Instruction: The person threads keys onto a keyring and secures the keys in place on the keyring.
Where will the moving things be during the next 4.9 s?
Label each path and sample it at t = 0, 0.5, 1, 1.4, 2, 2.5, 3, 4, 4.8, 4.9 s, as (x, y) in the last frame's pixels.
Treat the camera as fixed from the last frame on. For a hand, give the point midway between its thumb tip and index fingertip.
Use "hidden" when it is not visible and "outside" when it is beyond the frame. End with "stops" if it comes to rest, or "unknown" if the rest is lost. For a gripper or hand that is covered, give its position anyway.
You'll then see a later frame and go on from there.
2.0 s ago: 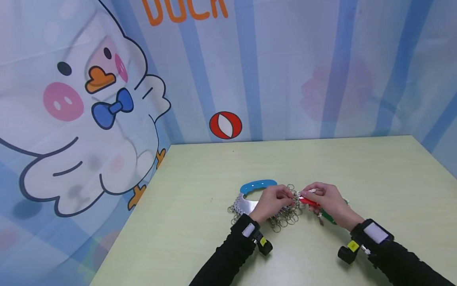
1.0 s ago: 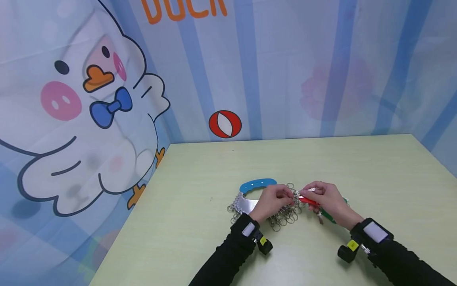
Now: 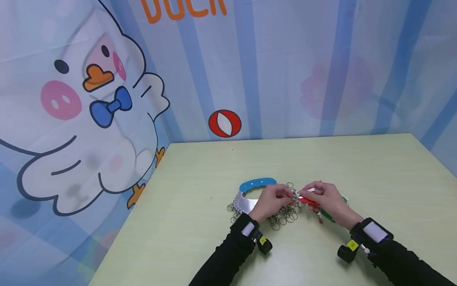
key with green tag: (326, 214) (326, 214) (326, 214) (326, 214) (317, 215) (318, 200) (306, 209) (302, 211) stops
right hand: (296, 187) (296, 190) (297, 189) (309, 189) (311, 200) (304, 183) (285, 196) stops

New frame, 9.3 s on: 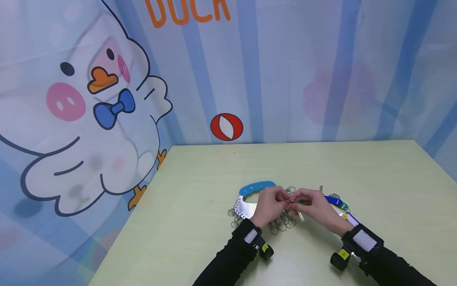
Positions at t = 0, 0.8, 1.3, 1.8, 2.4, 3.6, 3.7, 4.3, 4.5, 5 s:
key with green tag: (300, 214) (300, 213) (299, 213) (302, 216) (304, 216) (306, 214) (306, 214) (303, 207) (305, 201) (307, 196)
right hand: (284, 199) (284, 200) (283, 200) (283, 199) (283, 200) (285, 197) (285, 198) (288, 199) (292, 196) (295, 193)

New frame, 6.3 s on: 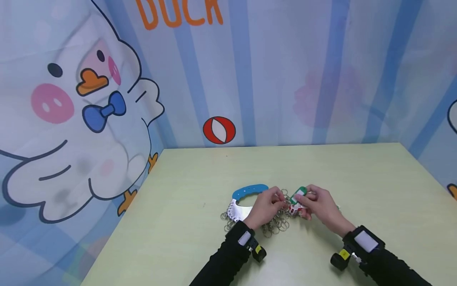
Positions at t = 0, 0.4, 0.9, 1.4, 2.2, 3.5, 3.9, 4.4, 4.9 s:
left hand: (280, 198) (283, 200) (283, 199) (282, 199) (283, 199) (282, 198) (279, 197) (280, 214) (279, 216)

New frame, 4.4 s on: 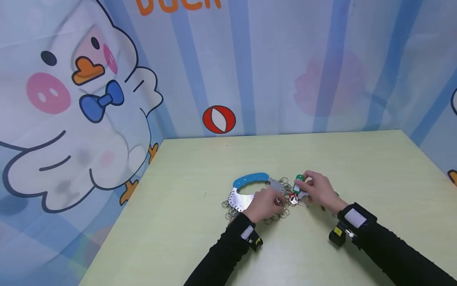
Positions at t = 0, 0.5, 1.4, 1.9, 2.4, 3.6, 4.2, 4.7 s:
key with yellow tag: hidden hidden (330, 203) (330, 204) (307, 194) (296, 210) stops
left hand: (280, 202) (279, 205) (280, 202) (279, 196) (278, 194) (277, 191) stops
right hand: (292, 181) (293, 181) (306, 176) (310, 191) (302, 178) (277, 197) (277, 198) (280, 193)

